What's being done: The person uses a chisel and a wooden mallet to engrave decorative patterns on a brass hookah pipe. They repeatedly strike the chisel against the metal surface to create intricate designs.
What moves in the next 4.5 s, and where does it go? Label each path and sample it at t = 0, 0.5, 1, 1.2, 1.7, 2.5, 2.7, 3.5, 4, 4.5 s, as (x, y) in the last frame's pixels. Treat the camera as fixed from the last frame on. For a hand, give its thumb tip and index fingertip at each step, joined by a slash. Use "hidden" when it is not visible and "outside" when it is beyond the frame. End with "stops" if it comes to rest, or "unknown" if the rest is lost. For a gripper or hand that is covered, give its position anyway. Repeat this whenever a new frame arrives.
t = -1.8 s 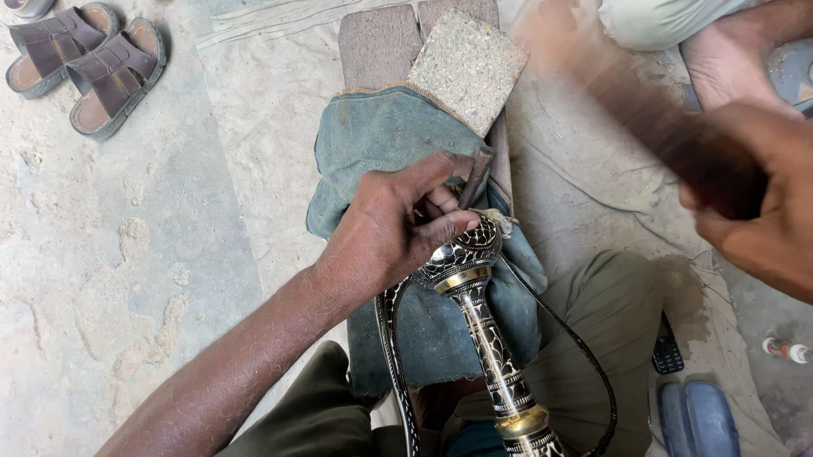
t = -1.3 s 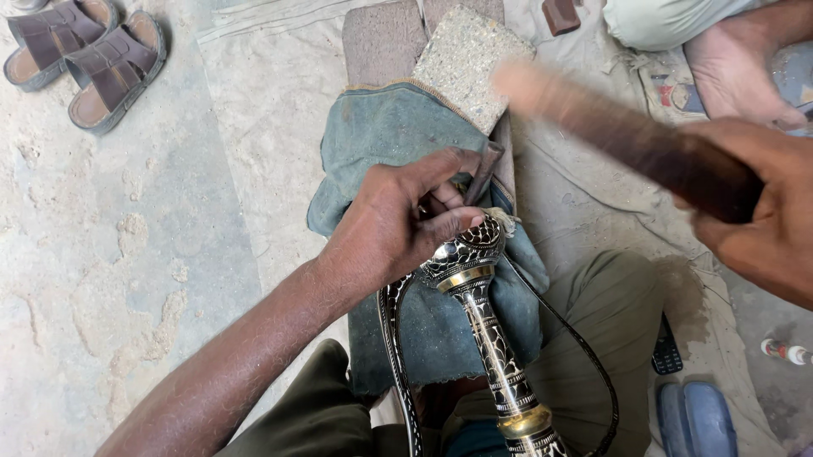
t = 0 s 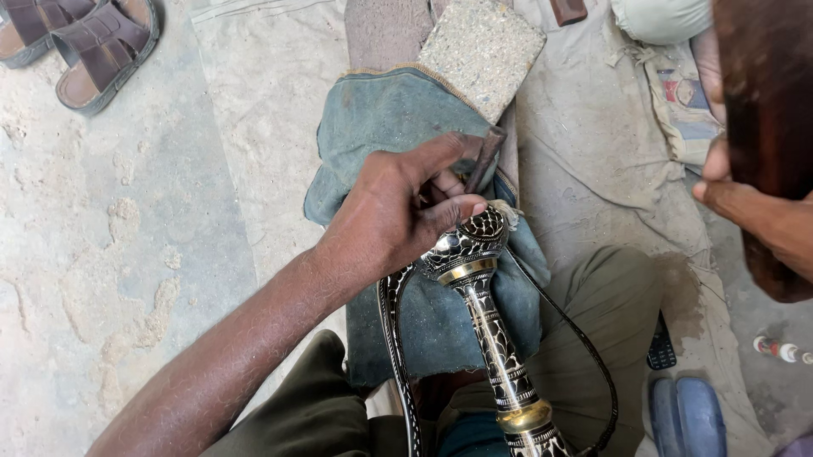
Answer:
metal chisel: (484, 161) (481, 162) (472, 169) (471, 172) (473, 166) (472, 172) (471, 181) (530, 193) (535, 217) (537, 225)
wooden mallet stick: (767, 133) (753, 116) (693, 83) (636, 111) (629, 142) (689, 100) (646, 137) (748, 265) (624, 256) (709, 256)
left hand: (479, 211)/(482, 158) (478, 209)/(481, 162) (473, 214)/(475, 160) (473, 214)/(477, 167) (476, 212)/(475, 156) (473, 217)/(475, 163) (474, 219)/(479, 162) (519, 233)/(536, 186) (516, 250)/(542, 204) (517, 257)/(540, 210)
right hand: (694, 189)/(696, 167) (705, 189)/(669, 136) (694, 183)/(692, 134) (691, 179)/(678, 131) (703, 187)/(678, 124) (699, 204)/(684, 146) (694, 208)/(687, 154) (665, 294)/(693, 263) (618, 329)/(635, 296) (623, 325)/(644, 310)

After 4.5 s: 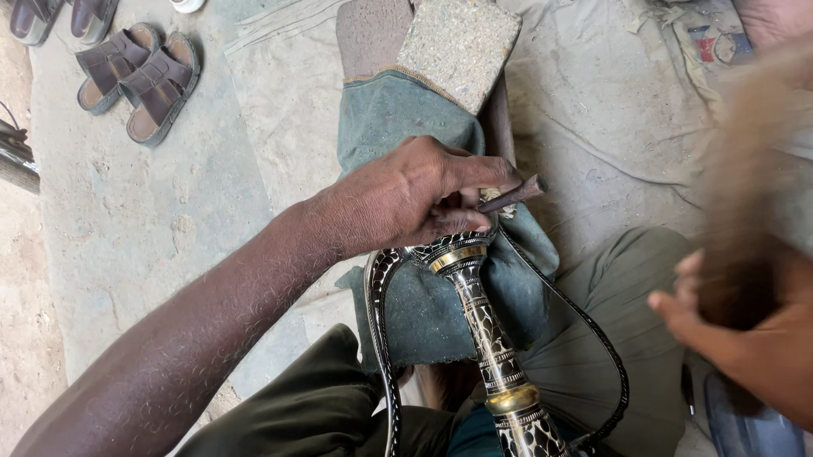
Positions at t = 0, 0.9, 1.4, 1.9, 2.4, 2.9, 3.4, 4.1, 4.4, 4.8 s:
metal chisel: (511, 197) (502, 196) (514, 206) (509, 219) (518, 222) (514, 229) (327, 160) (296, 331) hidden hidden
wooden mallet stick: (750, 222) (781, 296) (726, 272) (638, 277) (763, 267) (638, 276) (669, 336) (670, 353) (669, 357) (673, 347)
left hand: (490, 231)/(515, 182) (494, 233)/(507, 193) (496, 239)/(517, 194) (497, 244)/(514, 202) (493, 246)/(521, 208) (502, 249)/(531, 216) (361, 200)/(354, 179) (303, 309)/(318, 318) (340, 291)/(352, 298) (350, 289)/(358, 292)
right hand: (651, 307)/(676, 290) (706, 336)/(747, 263) (644, 350)/(678, 319) (644, 355)/(673, 320) (647, 345)/(670, 309) (659, 348)/(677, 318) (637, 345)/(645, 326) (647, 331)/(646, 346) (644, 334)/(644, 347) (662, 328)/(643, 334)

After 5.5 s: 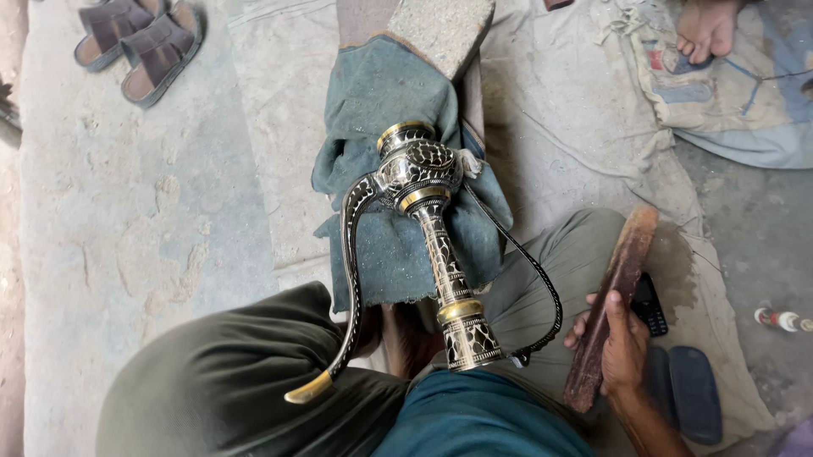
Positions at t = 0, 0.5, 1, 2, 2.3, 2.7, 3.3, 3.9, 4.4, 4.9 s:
metal chisel: hidden (283, 118) (341, 99) (360, 119) (347, 115) (357, 116) (361, 114) (366, 114) (362, 116) (359, 107)
wooden mallet stick: (611, 308) (597, 308) (679, 276) (599, 129) (619, 187) (629, 184) (656, 145) (568, 147) (652, 104) (589, 139)
left hand: (297, 252)/(294, 252) (285, 133)/(299, 120) (337, 130)/(346, 88) (341, 140)/(370, 104) (334, 133)/(361, 96) (341, 133)/(370, 100) (344, 132)/(372, 98) (347, 135)/(377, 101) (342, 135)/(373, 101) (341, 131)/(370, 96)
right hand: (616, 292)/(588, 298) (593, 287)/(577, 297) (638, 276)/(684, 213) (589, 204)/(597, 143) (679, 234)/(668, 210) (691, 230)/(682, 208) (647, 198)/(659, 174) (591, 181)/(594, 137) (618, 189)/(629, 150) (592, 180)/(595, 137)

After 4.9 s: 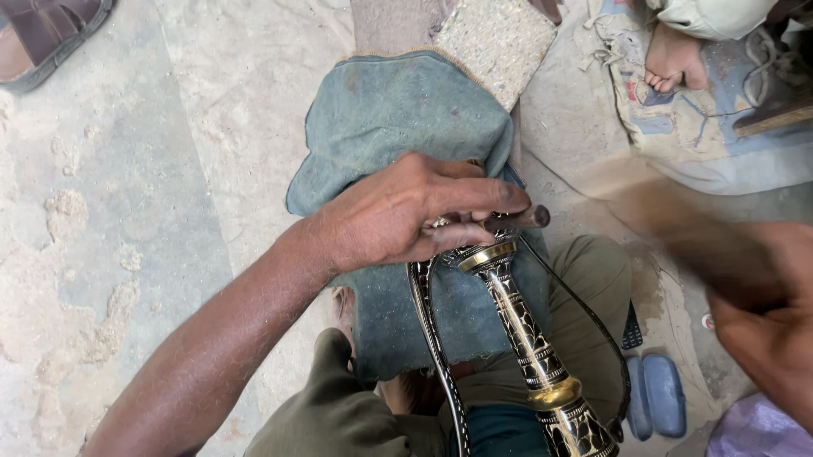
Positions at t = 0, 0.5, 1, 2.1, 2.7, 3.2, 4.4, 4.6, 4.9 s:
metal chisel: (520, 220) (520, 222) (525, 214) (509, 221) (497, 189) (504, 192) (492, 195) (478, 169) (480, 165)
wooden mallet stick: (692, 239) (717, 226) (781, 259) (660, 230) (611, 236) (652, 185) (630, 203) (579, 246) (734, 135)
left hand: (498, 247)/(530, 207) (500, 240)/(533, 202) (504, 240)/(540, 197) (490, 243)/(520, 203) (486, 222)/(502, 178) (492, 228)/(515, 174) (482, 221)/(499, 176) (473, 209)/(484, 161) (478, 211)/(486, 157)
right hand: (697, 277)/(702, 241) (706, 266)/(720, 249) (710, 280)/(717, 261) (711, 269)/(716, 262) (660, 297)/(668, 271) (674, 248)/(681, 248) (686, 251)/(688, 231) (656, 286)/(657, 251) (673, 247)/(683, 225)

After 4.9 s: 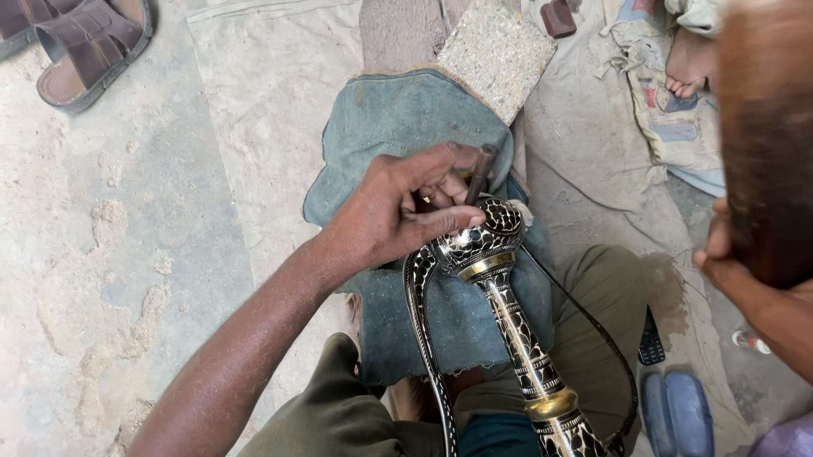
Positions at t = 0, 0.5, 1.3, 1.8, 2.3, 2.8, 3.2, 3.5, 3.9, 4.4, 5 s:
metal chisel: (480, 175) (476, 171) (485, 178) (490, 185) (480, 198) (492, 170) (510, 178) stops
wooden mallet stick: (769, 140) (726, 84) (605, 121) (782, 109) (674, 207) (805, 140) (685, 171) (720, 131) (649, 177) (663, 177) (661, 174)
left hand: (477, 221)/(486, 167) (478, 216)/(479, 156) (479, 222)/(489, 171) (481, 227)/(495, 172) (475, 228)/(485, 185) (487, 216)/(497, 167) (495, 218)/(512, 161) stops
right hand: (699, 260)/(711, 236) (705, 192)/(689, 155) (655, 197)/(632, 153) (716, 216)/(711, 200) (721, 246)/(728, 232) (726, 254)/(737, 249) (727, 239)/(731, 230) (733, 233)/(702, 188) (711, 229)/(696, 192) (715, 233)/(721, 213) (720, 222)/(717, 200)

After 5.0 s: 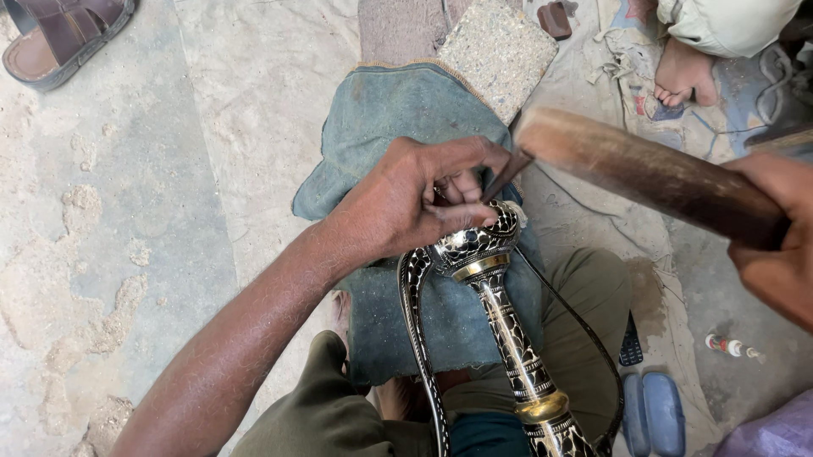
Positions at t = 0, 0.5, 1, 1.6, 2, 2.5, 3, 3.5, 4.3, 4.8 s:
metal chisel: (507, 175) (513, 178) (508, 181) (477, 172) (491, 202) (492, 201) (389, 130) (482, 219) (517, 241) (523, 239)
wooden mallet stick: (653, 179) (672, 173) (711, 144) (770, 262) (749, 252) (787, 362) (784, 311) (794, 403) (633, 287) (637, 281)
left hand: (494, 220)/(511, 162) (500, 217)/(521, 160) (497, 223)/(516, 165) (478, 218)/(482, 171) (476, 240)/(492, 190) (476, 245)/(493, 189) (409, 187)/(396, 153) (477, 252)/(484, 213) (508, 267)/(530, 223) (509, 268)/(529, 220)
right hand: (708, 228)/(706, 206) (723, 233)/(714, 210) (700, 249)/(694, 220) (692, 255)/(713, 231) (665, 285)/(690, 256) (727, 284)/(764, 290) (675, 321)/(706, 298) (731, 359)/(748, 319) (664, 354)/(690, 316) (656, 352)/(683, 329)

